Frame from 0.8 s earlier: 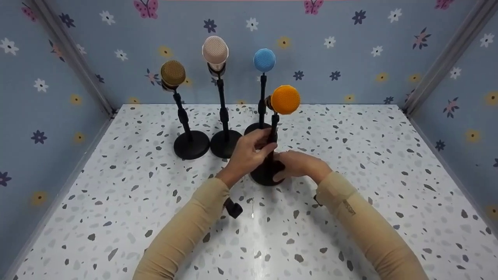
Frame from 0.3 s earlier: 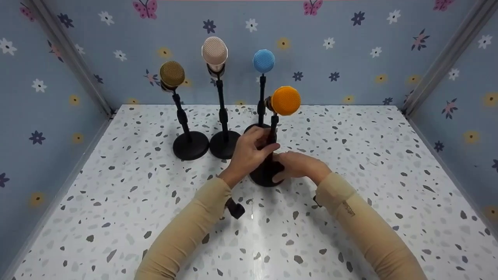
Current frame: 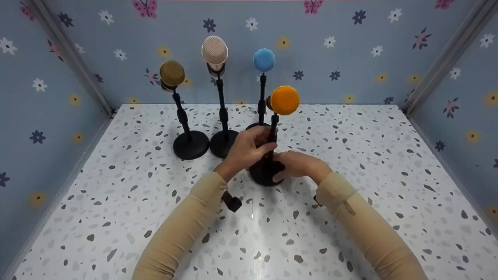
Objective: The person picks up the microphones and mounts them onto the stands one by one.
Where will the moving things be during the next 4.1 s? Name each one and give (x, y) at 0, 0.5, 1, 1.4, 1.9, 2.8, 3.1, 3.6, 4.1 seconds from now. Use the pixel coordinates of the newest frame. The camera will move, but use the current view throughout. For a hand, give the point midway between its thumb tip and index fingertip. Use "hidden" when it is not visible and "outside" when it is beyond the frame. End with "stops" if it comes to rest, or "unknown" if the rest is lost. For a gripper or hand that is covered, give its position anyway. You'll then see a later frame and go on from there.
left hand: (271, 137) (272, 135) (274, 133) (274, 134) (273, 136) (249, 171) stops

